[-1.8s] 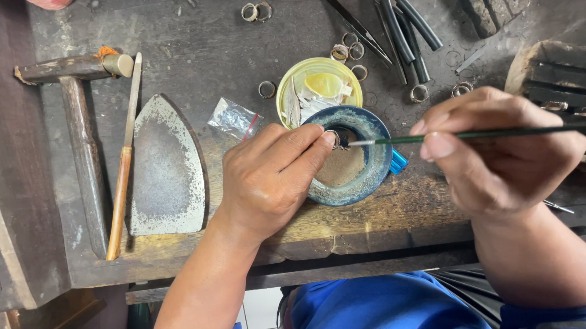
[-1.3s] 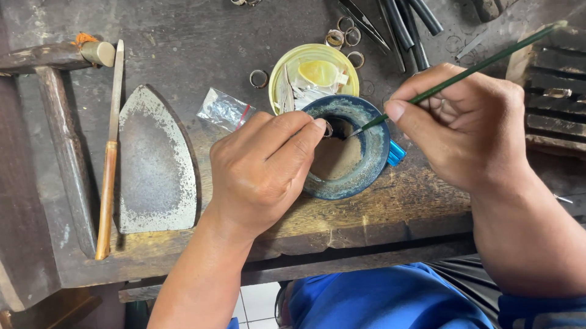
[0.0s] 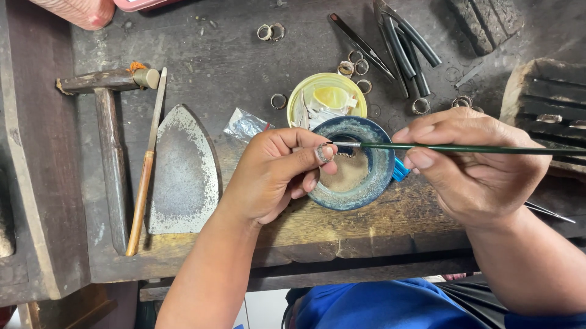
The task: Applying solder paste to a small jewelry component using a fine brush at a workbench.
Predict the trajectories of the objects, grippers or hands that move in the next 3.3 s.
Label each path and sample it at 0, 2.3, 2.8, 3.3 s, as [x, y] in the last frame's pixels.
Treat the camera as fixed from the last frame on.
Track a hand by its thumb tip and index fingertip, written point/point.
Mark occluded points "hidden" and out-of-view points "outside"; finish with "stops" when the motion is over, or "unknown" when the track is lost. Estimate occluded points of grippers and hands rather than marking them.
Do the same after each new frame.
green fine-tipped brush: [462, 148] [521, 197] [559, 218] [406, 169]
small silver ring: [323, 154] [324, 132] [332, 140] [333, 148]
left hand: [329, 148]/[330, 153] [316, 143]/[312, 139] [324, 147]/[320, 141] [324, 153]/[324, 149]
right hand: [406, 146]/[423, 139] [478, 199]/[480, 203] [470, 198]/[434, 185] [360, 159]/[348, 145]

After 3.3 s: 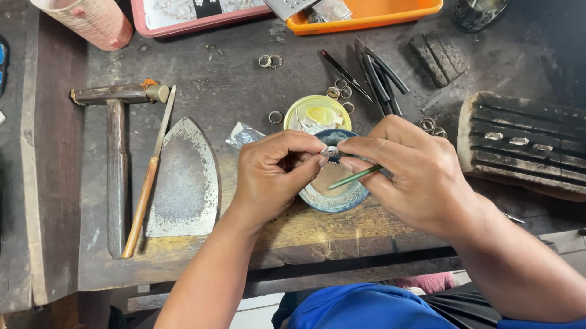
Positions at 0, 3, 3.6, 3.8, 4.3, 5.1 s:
green fine-tipped brush: [389, 164] outside [479, 273] [481, 270] [484, 269] [506, 172]
small silver ring: [331, 151] [558, 146] [558, 146] [558, 146] [558, 146] hidden
small silver ring: hidden hidden [449, 118] [449, 118] [429, 120] [317, 115]
right hand: [353, 158]/[343, 147] outside [446, 254]/[453, 228] [443, 250]/[452, 224] [447, 250]/[456, 224] [475, 174]/[436, 163]

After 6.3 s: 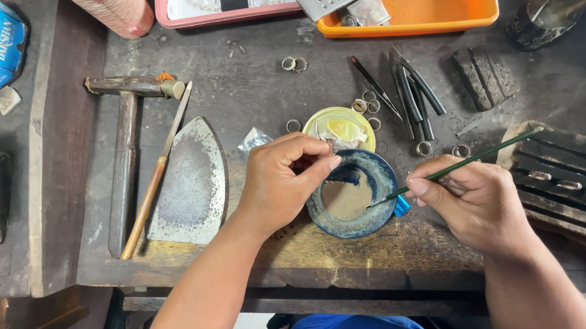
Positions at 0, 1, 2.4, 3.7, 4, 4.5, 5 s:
green fine-tipped brush: [454, 167] [453, 168] [496, 226] [451, 147] stops
small silver ring: [330, 149] [335, 148] [340, 159] [332, 146] [335, 145] [337, 148] [338, 151]
left hand: [335, 160]/[332, 159] [332, 157]/[332, 153] [336, 164]/[339, 153] [325, 150]/[328, 144] [325, 150]/[327, 146] [328, 151]/[330, 145] [335, 157]/[334, 155]
right hand: [411, 183]/[412, 186] [409, 183]/[412, 190] [512, 237]/[497, 217] [413, 160]/[411, 159] [413, 151]/[414, 158] [403, 154]/[406, 159] [402, 152]/[408, 159]

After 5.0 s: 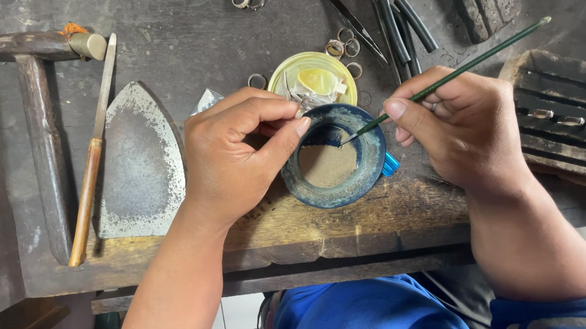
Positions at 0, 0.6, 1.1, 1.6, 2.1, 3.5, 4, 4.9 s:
green fine-tipped brush: [443, 83] [473, 120] [480, 148] [472, 149] [471, 150] [446, 93] [457, 94] [471, 148]
small silver ring: [304, 109] [318, 123] [321, 126] [321, 127] [321, 126] [313, 118] [315, 121] [321, 126]
left hand: [302, 117]/[300, 114] [314, 128]/[317, 127] [323, 134]/[317, 131] [324, 134]/[317, 133] [322, 133]/[317, 132] [304, 123]/[308, 119] [305, 125]/[312, 118] [311, 130]/[318, 124]
right hand: [384, 102]/[391, 110] [437, 120]/[439, 121] [419, 140]/[427, 131] [416, 140]/[423, 133] [415, 139]/[423, 134] [384, 108]/[388, 116] [393, 109]/[395, 114] [418, 139]/[421, 134]

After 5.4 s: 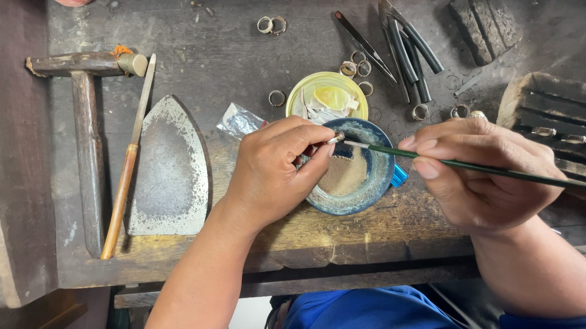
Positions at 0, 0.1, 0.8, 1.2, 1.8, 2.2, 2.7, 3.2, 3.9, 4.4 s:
green fine-tipped brush: [469, 165] [471, 165] [471, 167] [445, 114] [423, 122] [420, 124] [449, 112] [467, 144] [465, 150] [464, 151]
small silver ring: [336, 138] [336, 138] [335, 137] [301, 111] [286, 99] [287, 100] [313, 122] [329, 133] stops
left hand: [329, 143]/[333, 137] [330, 143]/[333, 137] [327, 140]/[332, 135] [296, 114]/[302, 115] [282, 105]/[284, 106] [283, 107]/[285, 108] [311, 125]/[315, 120] [319, 135]/[328, 127] stops
right hand: [420, 153]/[427, 148] [424, 153]/[429, 148] [432, 158]/[434, 149] [388, 129]/[392, 132] [372, 131]/[375, 134] [370, 135]/[372, 136] [404, 120]/[402, 122] [420, 145]/[428, 133] [419, 149]/[427, 139] [418, 145]/[424, 138]

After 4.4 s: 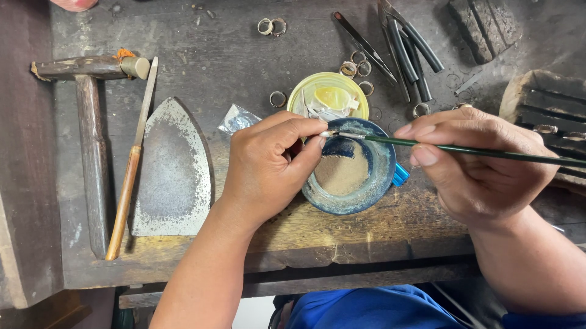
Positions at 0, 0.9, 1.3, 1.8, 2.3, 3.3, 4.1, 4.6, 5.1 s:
green fine-tipped brush: [461, 149] [472, 126] [498, 138] [441, 107] [439, 106] [460, 144] [458, 149] [463, 147] [441, 134]
small silver ring: [329, 133] [320, 130] [320, 129] [313, 132] [312, 128] [323, 141] stops
left hand: [319, 135]/[327, 127] [310, 131]/[318, 125] [310, 130]/[319, 123] [306, 125]/[312, 117] [305, 124]/[311, 116] [317, 136]/[325, 130] stops
right hand: [416, 144]/[422, 136] [408, 152]/[413, 149] [509, 132]/[504, 125] [391, 120]/[397, 126] [390, 120]/[394, 124] [419, 151]/[428, 136] [413, 154]/[423, 138] [422, 147]/[430, 134] [399, 157]/[402, 156]

